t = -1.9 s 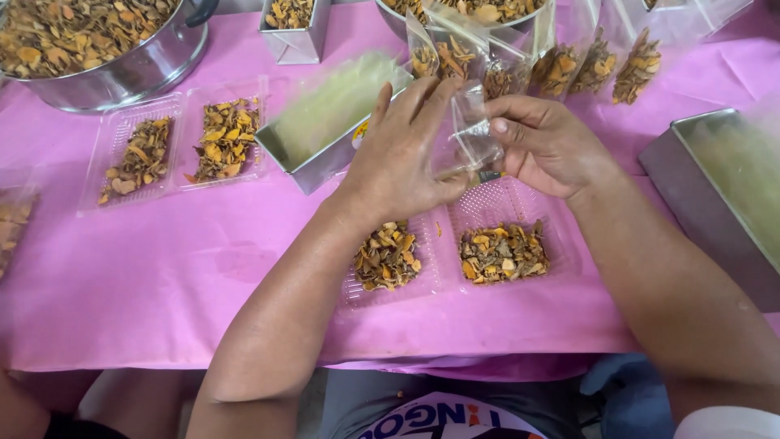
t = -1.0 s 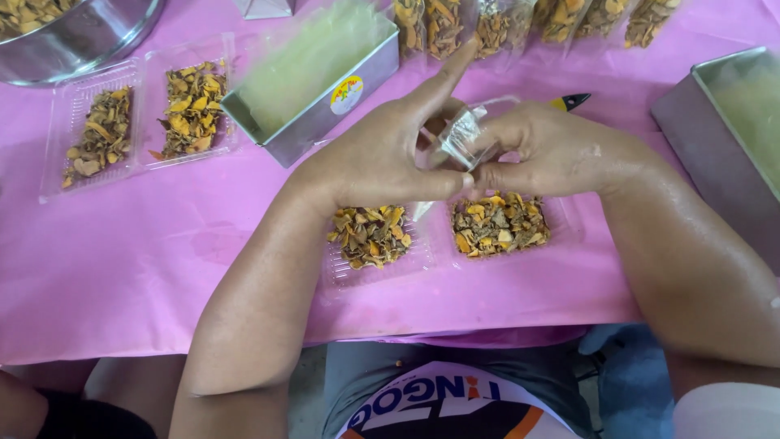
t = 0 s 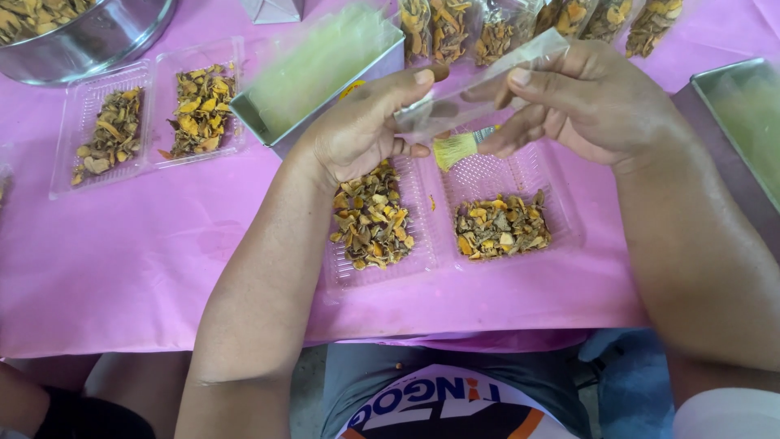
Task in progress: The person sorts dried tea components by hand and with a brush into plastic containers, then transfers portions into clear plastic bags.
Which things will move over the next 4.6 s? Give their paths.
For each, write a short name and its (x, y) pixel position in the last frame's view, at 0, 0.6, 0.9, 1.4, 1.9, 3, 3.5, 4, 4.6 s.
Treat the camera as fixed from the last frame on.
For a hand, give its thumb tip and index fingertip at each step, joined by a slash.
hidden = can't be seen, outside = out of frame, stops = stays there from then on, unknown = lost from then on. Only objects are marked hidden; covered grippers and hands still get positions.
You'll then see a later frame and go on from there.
clear plastic bag: (478, 88) (458, 116) (459, 139) (451, 154) (433, 144) (445, 157) (439, 158) (443, 166) (469, 155)
pinch of dried tea pieces: hidden hidden hidden hidden hidden hidden hidden (507, 202) (499, 156)
left hand: (426, 79)/(450, 68) (362, 55)/(449, 94) (453, 197)/(448, 98) (459, 214)/(470, 104) (426, 183)/(437, 110) (443, 202)/(452, 125) (468, 187)/(492, 122) (465, 192)/(498, 131) (466, 201)/(478, 143)
right hand: (513, 84)/(479, 99) (500, 138)/(458, 102) (469, 203)/(433, 173) (464, 214)/(452, 208) (528, 200)/(506, 178) (492, 226)/(482, 220) (522, 231)/(489, 194) (506, 216)/(486, 205) (504, 174)/(488, 149)

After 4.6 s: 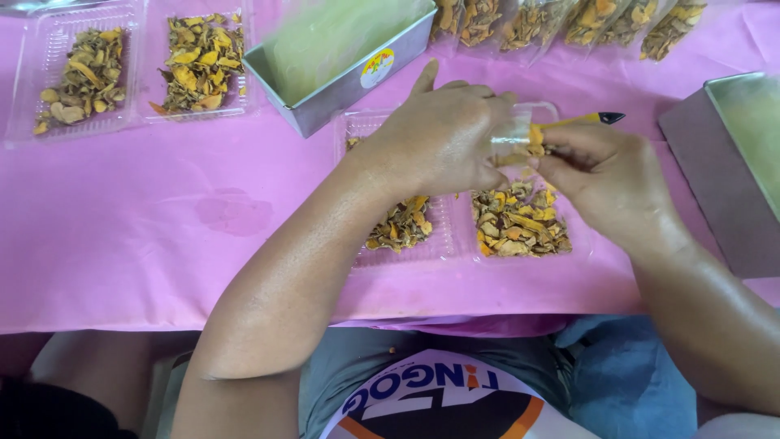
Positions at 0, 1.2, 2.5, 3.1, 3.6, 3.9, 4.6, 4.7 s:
clear plastic bag: (508, 138) (521, 62) (481, 129) (497, 133) (506, 130) (517, 127) (520, 137) (517, 158)
pinch of dried tea pieces: hidden hidden (498, 211) (550, 135) (519, 128) (520, 132) hidden hidden
left hand: (501, 185)/(517, 126) (543, 110)/(539, 53) (468, 159)/(484, 96) (476, 185)/(507, 87) (495, 171)/(521, 59) (515, 172)/(534, 50) (542, 139)/(570, 26) (540, 145)/(574, 42)
right hand: (538, 160)/(525, 134) (517, 179)/(512, 164) (488, 235)/(477, 216) (545, 141)/(559, 117) (510, 139)/(517, 111) (530, 130)/(547, 112) (558, 159)/(571, 128) (547, 172)/(555, 146)

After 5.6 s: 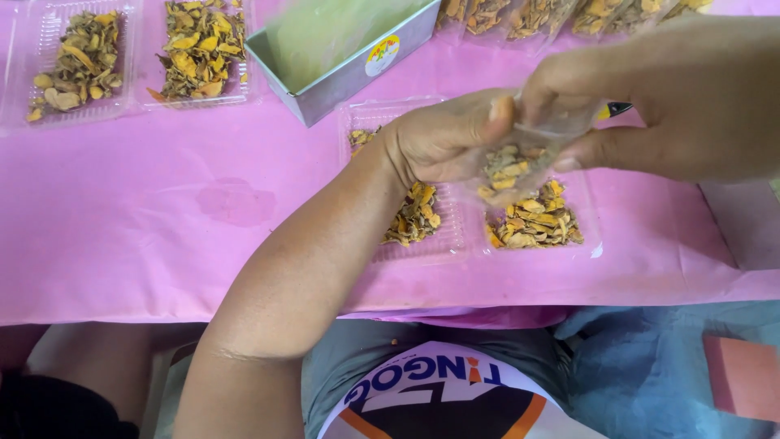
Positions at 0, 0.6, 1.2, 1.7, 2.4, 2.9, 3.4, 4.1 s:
clear plastic bag: (522, 156) (522, 149) (507, 111) (477, 118) (482, 130) (496, 131) (532, 120) (531, 111)
pinch of dried tea pieces: hidden hidden hidden hidden hidden (562, 172) (576, 119) (541, 111)
left hand: (502, 114)/(567, 150) (511, 117)/(572, 132) (499, 107)/(560, 96) (469, 157)/(467, 105) (464, 166)/(478, 119) (488, 175)/(482, 137) (517, 154)/(513, 117) (547, 148)/(566, 23)
right hand: (570, 152)/(537, 123) (564, 138)/(578, 139) (556, 114)/(528, 115) (581, 204)/(546, 175) (527, 233)/(497, 212) (546, 176)/(538, 162) (551, 120)/(573, 99) (575, 103)/(552, 91)

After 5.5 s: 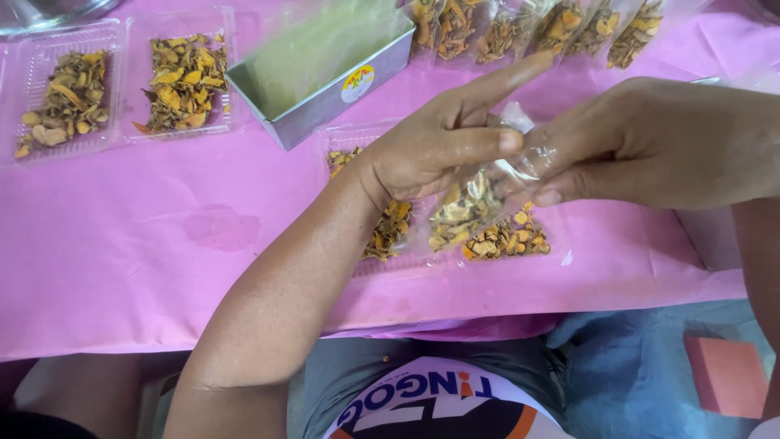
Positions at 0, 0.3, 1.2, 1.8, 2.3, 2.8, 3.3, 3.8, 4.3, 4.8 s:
clear plastic bag: (481, 189) (502, 126) (479, 146) (478, 154) (470, 156) (481, 122) (454, 136) (448, 125) stops
left hand: (518, 143)/(546, 58) (467, 113)/(540, 107) (457, 69)/(530, 132) (460, 66)/(529, 142) (445, 83)/(528, 141) (486, 154)/(510, 106) (431, 155)/(435, 125) (427, 155)/(419, 119) stops
right hand: (547, 199)/(511, 198) (558, 129)/(578, 140) (529, 132)/(509, 130) (526, 129)/(509, 151) (528, 123)/(513, 140) (586, 99)/(584, 116) (491, 245)/(465, 193) (454, 210)/(459, 217) (464, 214)/(473, 220) (462, 211)/(467, 221)

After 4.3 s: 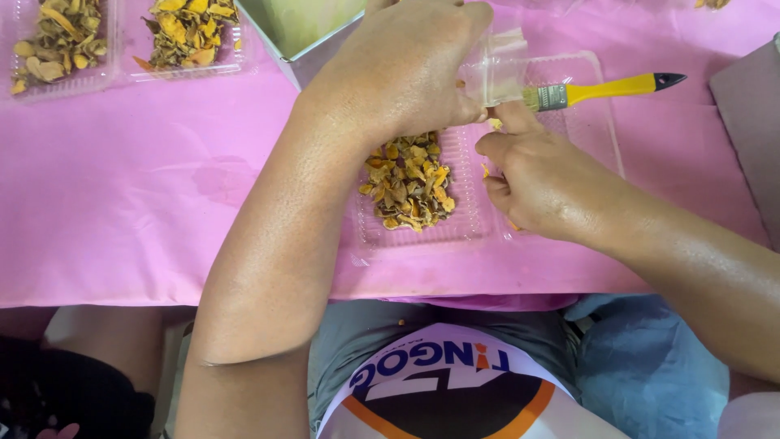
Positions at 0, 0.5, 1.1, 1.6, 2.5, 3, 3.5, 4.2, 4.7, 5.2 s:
clear plastic bag: (494, 71) (493, 70) (506, 91) (554, 62) (513, 109) (538, 101) (566, 87) (571, 97) (540, 110) (485, 77)
pinch of dried tea pieces: hidden hidden hidden hidden (559, 136) (586, 100) (596, 90) (600, 91) hidden hidden
left hand: (473, 100)/(461, 54) (470, 103)/(463, 57) (482, 142)/(494, 76) (540, 137)/(565, 43) (481, 152)/(493, 102) (517, 161)/(527, 102) (553, 158)/(587, 51) (582, 150)/(632, 54) (577, 141)/(584, 122) (478, 117)/(481, 74)
right hand: (500, 179)/(510, 187) (497, 176)/(504, 187) (555, 86)/(554, 73) (550, 207)/(525, 158) (577, 150)/(565, 146) (579, 113)/(577, 90) (645, 50)/(625, 49) (622, 107)/(620, 90) (609, 133)/(594, 134) (541, 217)/(524, 169)

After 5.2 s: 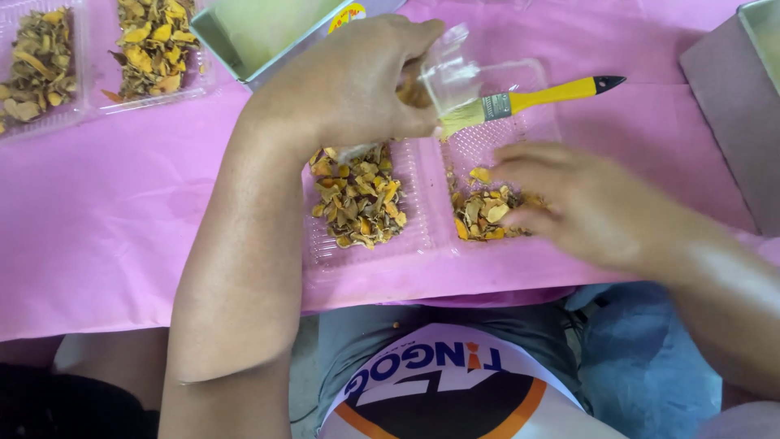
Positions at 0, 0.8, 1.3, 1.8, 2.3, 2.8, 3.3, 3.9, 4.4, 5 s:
clear plastic bag: (433, 83) (437, 108) (443, 109) (457, 110) (479, 101) (486, 107) (493, 104) (506, 116) (499, 121) (468, 60)
pinch of dried tea pieces: hidden (464, 211) (468, 212) (502, 175) (528, 94) (546, 102) (519, 106) hidden hidden hidden
left hand: (431, 123)/(429, 81) (412, 124)/(414, 105) (410, 124)/(418, 106) (443, 140)/(439, 116) (464, 154)/(467, 110) (474, 160)/(490, 118) (494, 163)/(507, 112) (512, 167)/(543, 132) (521, 134)/(542, 125) (492, 82)/(473, 48)
right hand: (509, 216)/(489, 169) (471, 219)/(448, 198) (470, 224)/(449, 191) (494, 188)/(476, 172) (517, 102)/(512, 76) (524, 105)/(527, 90) (549, 72)/(569, 54) (555, 148)/(577, 148) (545, 150)/(535, 134) (545, 223)/(510, 159)

